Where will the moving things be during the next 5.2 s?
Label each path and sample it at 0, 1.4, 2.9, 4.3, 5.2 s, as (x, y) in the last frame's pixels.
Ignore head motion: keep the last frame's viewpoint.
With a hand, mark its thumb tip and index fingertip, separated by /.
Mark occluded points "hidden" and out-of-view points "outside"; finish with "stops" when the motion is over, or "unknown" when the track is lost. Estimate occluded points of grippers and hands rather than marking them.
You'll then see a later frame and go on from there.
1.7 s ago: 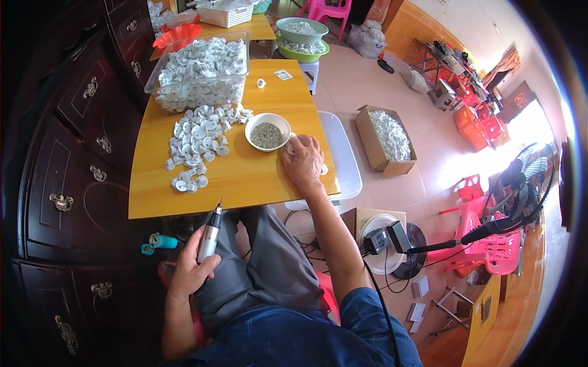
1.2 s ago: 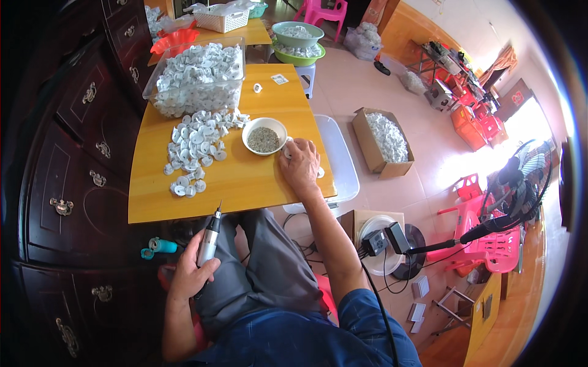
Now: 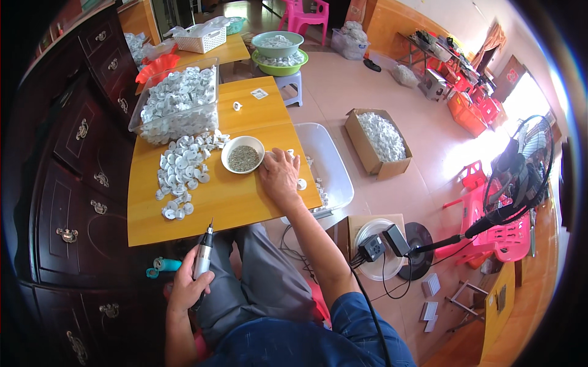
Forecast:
silver electric screwdriver: (203, 258) (202, 259) (174, 267) (183, 275) (191, 270)
left hand: (211, 274)/(203, 246) (213, 276)/(202, 247) (189, 281)/(172, 254) (196, 289)/(180, 264) (206, 287)/(189, 258)
right hand: (262, 166)/(266, 157) (280, 158)/(284, 148) (154, 214)/(141, 196) (231, 147)/(232, 149) (252, 153)/(254, 150)

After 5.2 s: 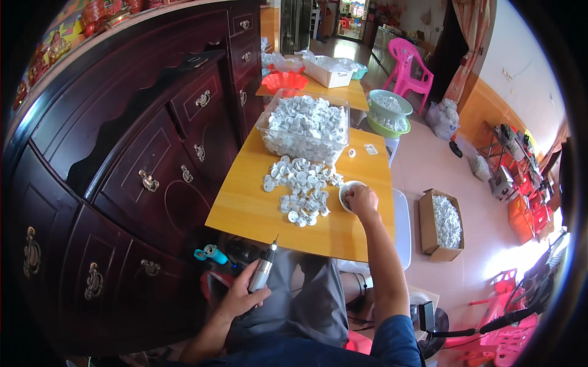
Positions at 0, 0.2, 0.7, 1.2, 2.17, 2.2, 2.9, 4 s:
silver electric screwdriver: (262, 272) (261, 274) (264, 275) (268, 275) (292, 277) stops
left hand: (270, 292)/(264, 262) (269, 294)/(263, 264) (272, 296)/(267, 266) (275, 296)/(271, 265) (293, 297)/(294, 275) (293, 298)/(294, 275) (292, 295)/(287, 268) (293, 298)/(288, 270)
right hand: (348, 198)/(350, 195) (346, 198)/(351, 196) (351, 196)/(348, 194) (352, 192)/(352, 188) (321, 241)/(321, 239) (322, 242)/(321, 240) (323, 228)/(320, 222) (328, 232)/(329, 222)

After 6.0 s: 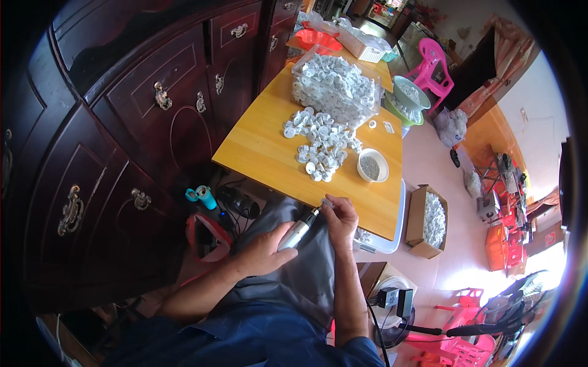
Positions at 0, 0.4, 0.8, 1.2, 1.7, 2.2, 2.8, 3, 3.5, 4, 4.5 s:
silver electric screwdriver: (295, 235) (295, 235) (293, 234) (293, 233) (291, 233) (293, 234) (291, 229) (291, 228) (293, 230) (288, 223) (290, 224)
round white plastic part: (327, 204) (324, 206) (324, 203) (361, 197) stops
left hand: (295, 253)/(295, 225) (295, 252)/(298, 226) (295, 252)/(295, 227) (294, 254)/(293, 228) (293, 254)/(292, 226) (292, 257)/(294, 227) (293, 249)/(293, 217) (292, 250)/(293, 218) (294, 254)/(296, 228) (290, 244)/(289, 211) (290, 246)/(289, 213)
right hand: (323, 205)/(326, 197) (320, 207)/(323, 199) (320, 204)/(321, 197) (376, 195)/(378, 186) (365, 167)/(365, 165) (371, 162)/(372, 160) (327, 189)/(326, 187) (324, 191)/(324, 189) (328, 196)/(327, 190) (332, 179)/(335, 177) (327, 179)/(333, 175)

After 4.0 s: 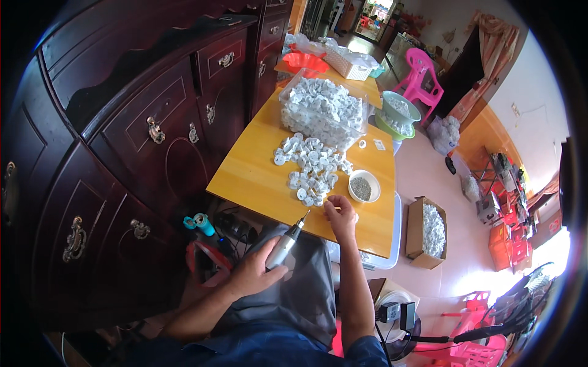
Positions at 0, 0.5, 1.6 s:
round white plastic part: hidden (321, 198) (328, 208)

